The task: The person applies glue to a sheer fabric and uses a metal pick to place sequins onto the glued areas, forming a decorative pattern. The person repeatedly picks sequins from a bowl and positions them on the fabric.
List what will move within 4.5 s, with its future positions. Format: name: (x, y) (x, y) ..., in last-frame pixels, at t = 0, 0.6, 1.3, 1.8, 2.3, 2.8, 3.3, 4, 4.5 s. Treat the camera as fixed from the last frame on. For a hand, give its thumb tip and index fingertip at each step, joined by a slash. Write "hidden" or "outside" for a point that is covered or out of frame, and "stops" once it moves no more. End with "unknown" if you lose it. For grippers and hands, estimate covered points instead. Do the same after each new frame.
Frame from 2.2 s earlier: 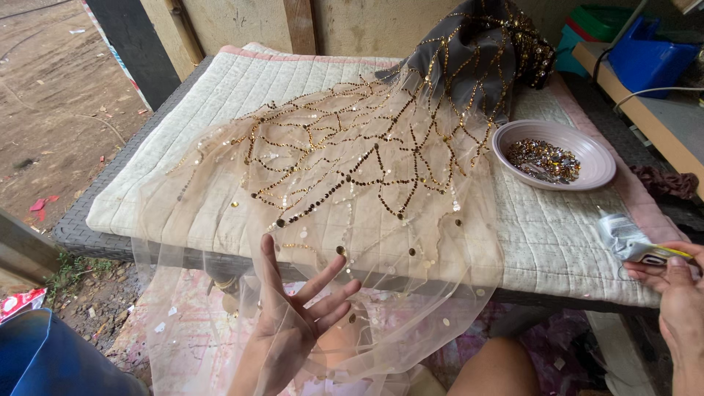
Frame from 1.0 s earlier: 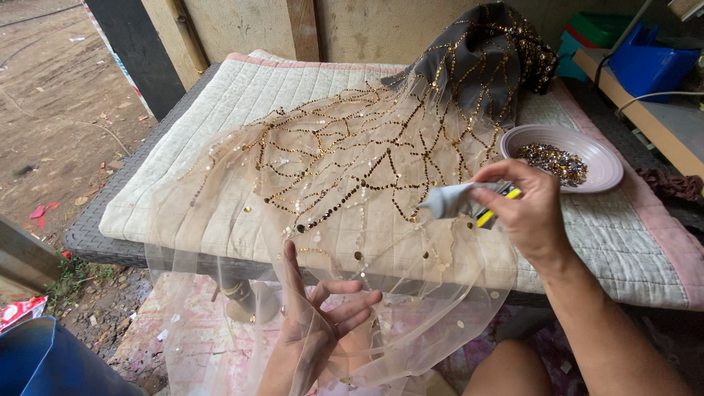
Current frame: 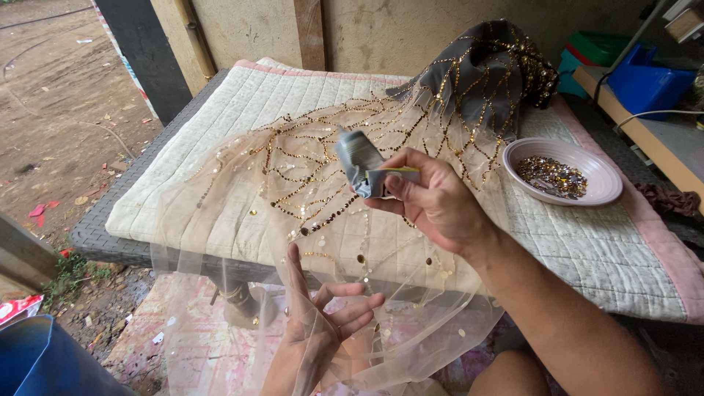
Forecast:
gray glue tube: (361, 163) (381, 186) (402, 179) (343, 208) (335, 205) (331, 206) (332, 206) (333, 209) (340, 210)
sheer sequined fabric garment: (357, 206) (346, 193) (350, 198) (345, 182) (335, 176) (332, 175) (333, 175) (335, 178) (337, 182)
left hand: (343, 339)/(290, 251) (346, 324)/(290, 242) (341, 336)/(287, 242) (341, 328)/(291, 249) (341, 329)/(291, 249) (340, 330)/(291, 249) (341, 330)/(292, 249) (340, 325)/(290, 248) (339, 331)/(290, 248)
right hand: (390, 180)/(384, 175) (403, 170)/(389, 158) (397, 186)/(388, 168) (343, 191)/(341, 195) (338, 188)/(336, 186) (337, 190)/(334, 189) (336, 190)/(336, 190) (339, 192)/(338, 192) (345, 194)/(343, 193)

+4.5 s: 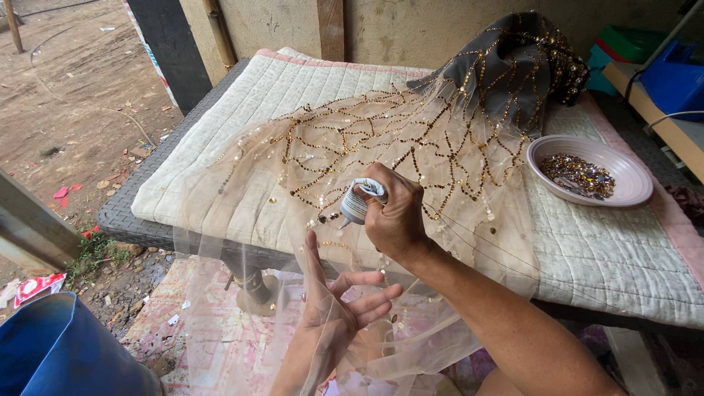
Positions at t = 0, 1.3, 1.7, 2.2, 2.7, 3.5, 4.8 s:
gray glue tube: (360, 200) (381, 211) (388, 215) (384, 214) (489, 201) hidden (419, 216)
sheer sequined fabric garment: (357, 172) (362, 187) (367, 188) (365, 188) (369, 188) (378, 183) (374, 187)
left hand: (356, 320)/(309, 236) (356, 322)/(303, 235) (355, 323)/(302, 234) (355, 311)/(304, 236) (343, 311)/(295, 235) (340, 301)/(287, 230) (345, 300)/(287, 231)
right hand: (365, 184)/(364, 184) (390, 195)/(385, 195) (398, 199)/(393, 199) (391, 198)/(391, 199) (501, 196)/(479, 193) (686, 199)/(686, 193) (419, 205)/(412, 207)

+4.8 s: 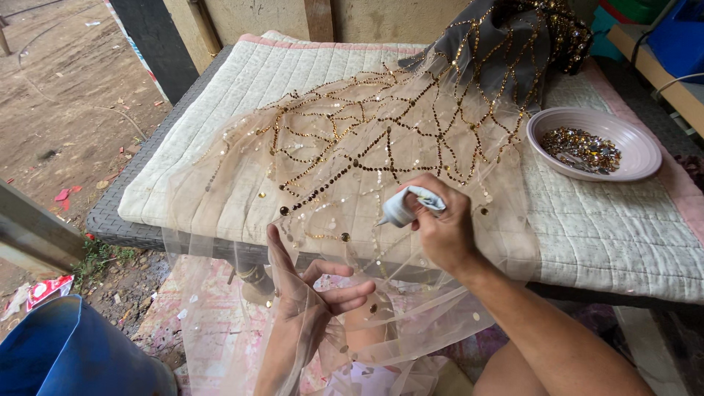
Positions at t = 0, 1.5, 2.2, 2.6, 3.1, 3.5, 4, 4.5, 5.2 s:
gray glue tube: (407, 206) (387, 208) (398, 204) (405, 202) (415, 198) (426, 194) (436, 191) (440, 190) (429, 195)
right hand: (407, 194)/(399, 197) (391, 197)/(385, 198) (404, 194)/(400, 198) (410, 190)/(406, 195) (422, 187)/(416, 191) (434, 186)/(429, 188) (440, 181)/(441, 182) (445, 179)/(444, 183) (440, 188)/(434, 187)

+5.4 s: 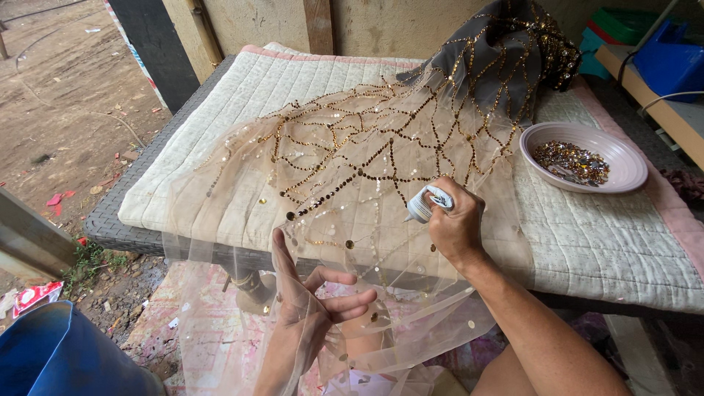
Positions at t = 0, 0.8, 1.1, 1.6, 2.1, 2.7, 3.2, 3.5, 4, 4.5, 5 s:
gray glue tube: (426, 204) (411, 207) (405, 208) (493, 188) (494, 246) (488, 207) (445, 203) (437, 240) (422, 177) (366, 189) (358, 189)
sheer sequined fabric garment: (361, 186) (361, 185) (362, 185) (362, 183) (374, 176) (372, 172) (371, 173) (373, 173) (372, 181) (352, 172) (350, 169)
left hand: (326, 297)/(273, 235) (328, 309)/(273, 233) (333, 305)/(275, 235) (314, 274)/(262, 223) (313, 245)/(245, 198) (312, 267)/(246, 195) (346, 264)/(254, 198) (354, 284)/(250, 195) (341, 286)/(252, 209) (344, 280)/(249, 209) (344, 278)/(249, 207)
right hand: (436, 197)/(431, 197) (422, 200)/(415, 198) (415, 199)/(408, 199) (492, 187)/(484, 176) (507, 243)/(480, 235) (487, 206)/(474, 197) (455, 199)/(440, 190) (454, 236)/(433, 224) (426, 172)/(414, 169) (369, 181)/(366, 183) (365, 186)/(361, 184)

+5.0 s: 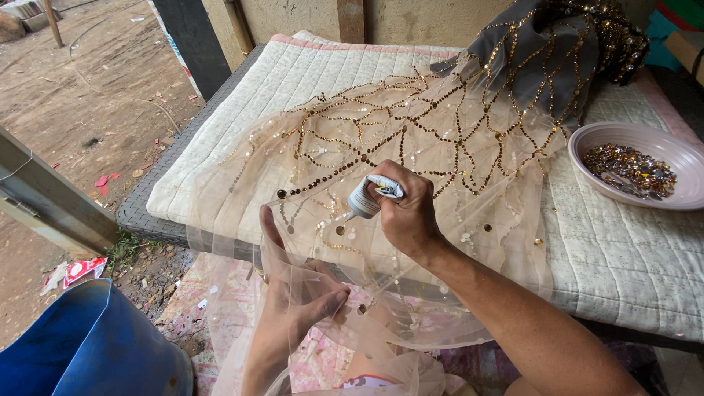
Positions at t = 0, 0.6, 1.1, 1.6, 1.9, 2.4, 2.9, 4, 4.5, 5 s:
gray glue tube: (371, 195) (373, 186) (376, 178) (378, 168) (382, 161) (388, 149) (391, 142) (700, 260) outside outside
sheer sequined fabric garment: (361, 176) (354, 175) (352, 179) (353, 183) (361, 188) (364, 185) (364, 185) (379, 191) (383, 194) (384, 196)
pink bowl of sequins: (641, 165) (641, 165) (641, 165) (641, 165) (641, 165) (641, 165) (641, 165) (641, 165) (638, 161) (591, 218)
left hand: (347, 294)/(255, 211) (348, 295)/(256, 210) (346, 296)/(256, 212) (344, 296)/(255, 210) (343, 297)/(254, 213) (345, 299)/(256, 214) (344, 300)/(255, 213) (350, 303)/(258, 209) (354, 308)/(262, 215) (358, 306)/(267, 213)
right hand: (380, 191)/(374, 189) (385, 183)/(375, 180) (384, 170)/(378, 173) (385, 158)/(380, 161) (389, 150)/(385, 157) (399, 139)/(394, 145) (400, 131)/(398, 138) (691, 212)/outside (617, 197)/(609, 181) (587, 280)/(581, 259)

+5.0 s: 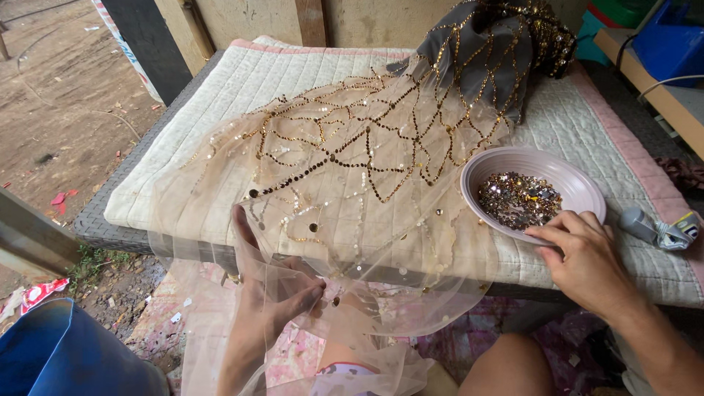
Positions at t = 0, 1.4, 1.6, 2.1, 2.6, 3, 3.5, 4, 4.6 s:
sheer sequined fabric garment: (343, 184) (338, 177) (339, 178) (339, 176) (340, 178) (339, 178) (314, 160) (312, 155) (306, 153)
thin metal pick: hidden (533, 195) (526, 161) (540, 169) (525, 175) (528, 160) (311, 184) (284, 177) (292, 176)
left hand: (324, 288)/(231, 208) (315, 293)/(221, 216) (316, 296)/(225, 213) (315, 294)/(228, 213) (309, 286)/(226, 214) (311, 285)/(225, 211) (311, 290)/(222, 213) stops
right hand: (535, 251)/(529, 233) (536, 196)/(527, 191) (524, 177)/(515, 180) (537, 180)/(532, 179) (520, 186)/(520, 186) (514, 170)/(511, 169) (321, 181)/(312, 180) (284, 178)/(275, 181) (293, 176)/(285, 174)

